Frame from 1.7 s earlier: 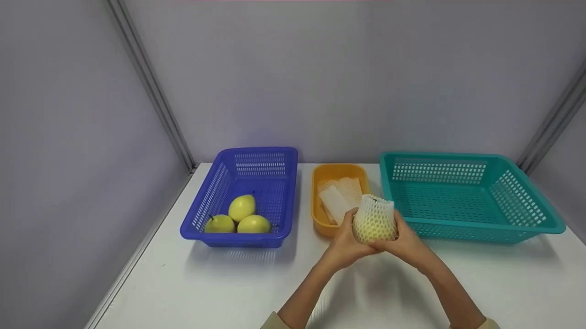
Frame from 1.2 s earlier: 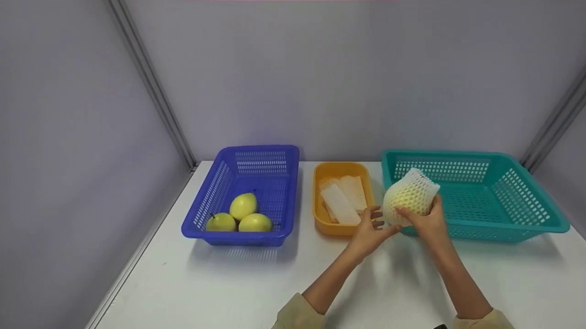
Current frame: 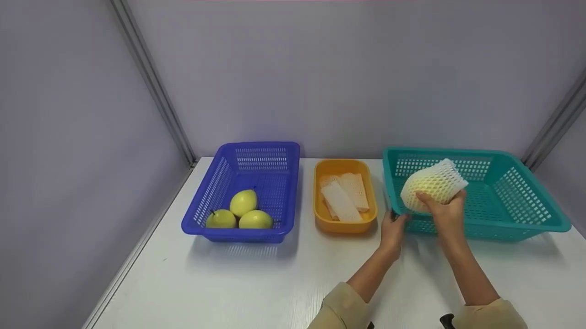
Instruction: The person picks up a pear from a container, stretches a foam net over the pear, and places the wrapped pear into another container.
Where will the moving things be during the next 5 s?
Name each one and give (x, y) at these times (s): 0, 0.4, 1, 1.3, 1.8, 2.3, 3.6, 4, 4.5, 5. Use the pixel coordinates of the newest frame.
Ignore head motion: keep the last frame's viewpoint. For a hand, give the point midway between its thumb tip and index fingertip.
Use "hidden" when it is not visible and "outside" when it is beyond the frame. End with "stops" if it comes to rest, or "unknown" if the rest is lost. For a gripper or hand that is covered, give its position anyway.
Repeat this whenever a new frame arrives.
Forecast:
pear wrapped in white foam net: (432, 187) (435, 184) (422, 188) (417, 194) (412, 201) (413, 201) (420, 202) stops
left hand: (402, 209) (400, 209) (400, 209) (399, 209) (399, 209) (399, 209) (399, 213) (393, 216) (365, 204) (320, 194)
right hand: (434, 185) (437, 183) (423, 189) (417, 196) (409, 200) (409, 201) (417, 189) (420, 187) (426, 177) (360, 187)

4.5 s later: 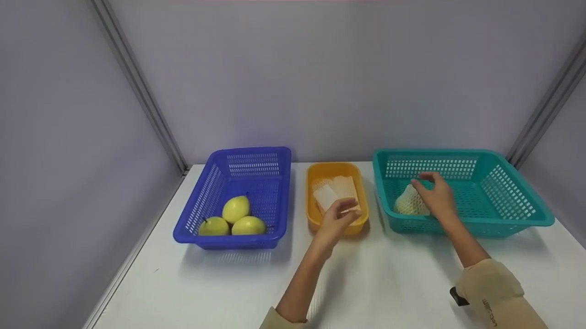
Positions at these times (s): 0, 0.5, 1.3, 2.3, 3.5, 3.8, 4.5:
yellow-green pear: (248, 227) (248, 227) (248, 227) (248, 227) (258, 225) (258, 224) (256, 208)
left hand: (355, 206) (310, 198) (291, 206) (251, 206) (255, 225) (255, 226) (260, 205)
right hand: (414, 177) (350, 190) (288, 215) (282, 215) stops

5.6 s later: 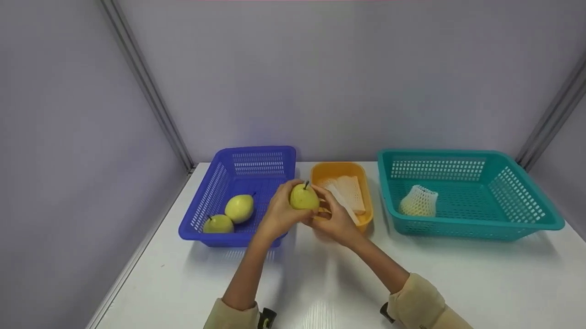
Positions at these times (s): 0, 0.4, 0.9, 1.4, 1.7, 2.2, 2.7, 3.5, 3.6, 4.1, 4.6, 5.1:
yellow-green pear: (304, 199) (327, 212) (346, 233) (349, 249) (350, 254) (350, 259) stops
left hand: (307, 196) (330, 208) (345, 233) (349, 248) (348, 254) (346, 258) (347, 258) (317, 221) (315, 218) stops
right hand: (307, 203) (329, 215) (348, 232) (350, 248) (352, 253) (352, 257) (353, 257) (357, 226) (358, 218) (348, 202) (342, 207) (344, 207)

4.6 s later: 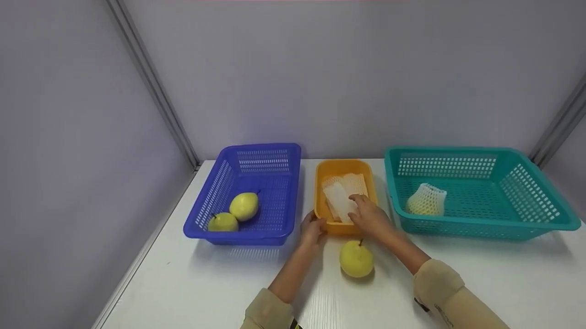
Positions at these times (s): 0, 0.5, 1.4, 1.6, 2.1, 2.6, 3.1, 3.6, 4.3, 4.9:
white foam net sleeve: (341, 201) (341, 201) (351, 193) (356, 190) (360, 193) (361, 222) (365, 236) (365, 227) (359, 221) (359, 237)
left hand: (320, 214) (320, 215) (318, 218) (315, 220) (329, 215) (353, 235) (355, 237) (349, 229) (338, 220) (338, 229)
right hand: (348, 205) (350, 205) (363, 197) (367, 196) (370, 199) (366, 222) (363, 228) (365, 225) (376, 218) (374, 232)

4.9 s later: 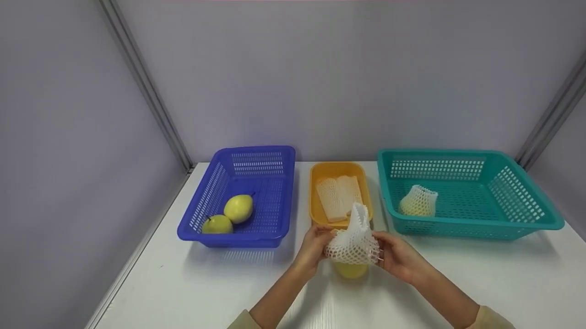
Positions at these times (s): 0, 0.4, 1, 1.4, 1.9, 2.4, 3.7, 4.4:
white foam net sleeve: (353, 238) (354, 247) (352, 253) (351, 252) (351, 251) (352, 251) (350, 256) (350, 258)
left hand: (333, 231) (334, 242) (330, 248) (330, 251) (328, 249) (346, 250) (337, 270) (334, 274)
right hand: (368, 232) (367, 244) (365, 254) (364, 257) (371, 253) (359, 249) (358, 262) (358, 264)

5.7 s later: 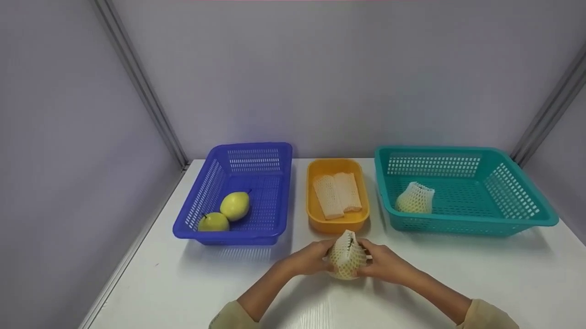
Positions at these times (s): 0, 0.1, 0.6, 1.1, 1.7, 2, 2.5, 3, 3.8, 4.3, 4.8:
yellow-green pear: (347, 260) (347, 260) (347, 260) (347, 259) (355, 224) (353, 213) (350, 211) (349, 214) (355, 214) (356, 219) (357, 225)
white foam net sleeve: (347, 255) (347, 255) (346, 257) (346, 257) (354, 226) (353, 213) (349, 214) (349, 215) (354, 216) (356, 220) (357, 227)
left hand: (340, 256) (339, 257) (337, 261) (335, 262) (344, 224) (338, 208) (345, 206) (347, 211) (351, 210) (349, 216) (346, 234)
right hand: (351, 256) (351, 257) (350, 257) (351, 256) (364, 216) (368, 205) (366, 206) (363, 211) (367, 214) (372, 211) (372, 216)

